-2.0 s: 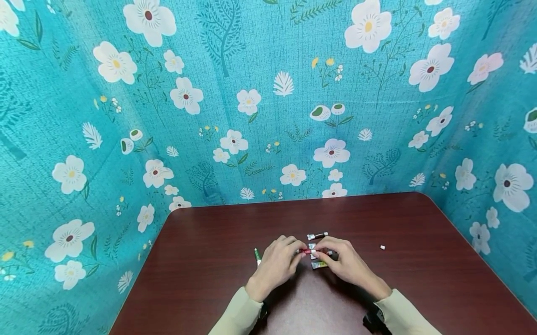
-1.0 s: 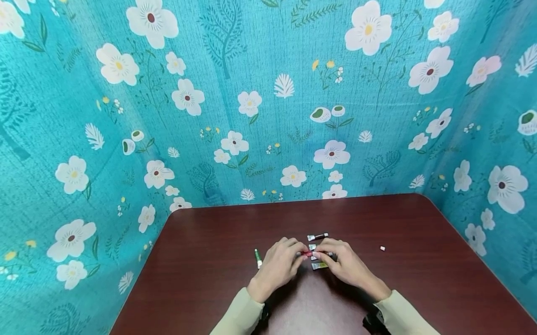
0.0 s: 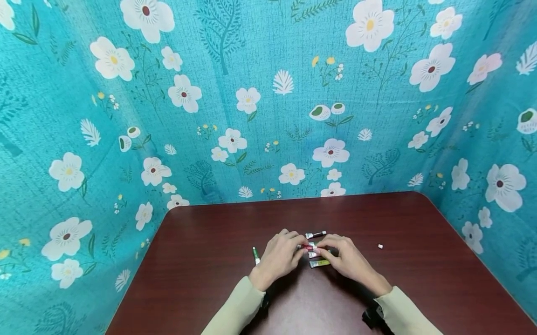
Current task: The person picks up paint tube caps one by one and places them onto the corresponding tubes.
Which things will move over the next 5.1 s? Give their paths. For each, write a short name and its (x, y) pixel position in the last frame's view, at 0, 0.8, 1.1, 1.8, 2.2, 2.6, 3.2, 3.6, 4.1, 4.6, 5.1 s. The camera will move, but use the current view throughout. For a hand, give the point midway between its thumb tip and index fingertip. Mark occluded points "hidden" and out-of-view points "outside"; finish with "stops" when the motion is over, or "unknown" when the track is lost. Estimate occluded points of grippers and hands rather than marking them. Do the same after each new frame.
red paint tube: (306, 247) (310, 231) (312, 227) stops
white tube cap: (315, 248) (317, 231) (319, 226) stops
left hand: (312, 248) (314, 231) (316, 227) (321, 225) (321, 225) (321, 226) (321, 227) (321, 227) (319, 227) (307, 227) (301, 228)
right hand: (320, 250) (341, 245) (349, 244) (368, 244) (377, 243) (385, 242) (387, 243) (385, 244) (385, 246) stops

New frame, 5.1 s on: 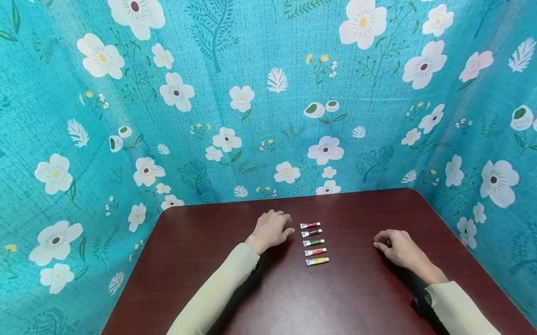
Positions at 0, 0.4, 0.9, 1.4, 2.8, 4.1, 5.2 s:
white tube cap: hidden (372, 244) (373, 244) (372, 244) (369, 244) (368, 241) (359, 238)
left hand: (296, 226) (286, 230) (271, 237) (259, 246) (255, 256) (255, 249) (257, 245)
right hand: (379, 245) (378, 246) (381, 242) (378, 244) (374, 246) (372, 241) (363, 238)

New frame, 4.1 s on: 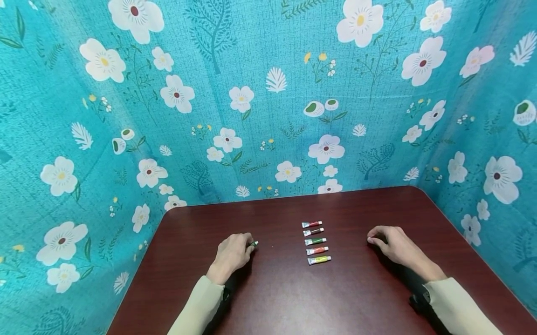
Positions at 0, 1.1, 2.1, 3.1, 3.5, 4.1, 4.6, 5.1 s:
light green paint tube: (253, 246) (254, 242) (262, 243) (274, 244) (276, 245) (282, 246) (285, 248) (289, 247)
white tube cap: (369, 239) (360, 236) (343, 236) (330, 239) (324, 240) (319, 243) (313, 244) (309, 245)
left hand: (257, 248) (259, 245) (267, 245) (278, 247) (281, 247) (286, 249) (289, 249) (294, 249)
right hand: (373, 239) (364, 237) (348, 239) (334, 240) (329, 242) (323, 245) (317, 245) (313, 247)

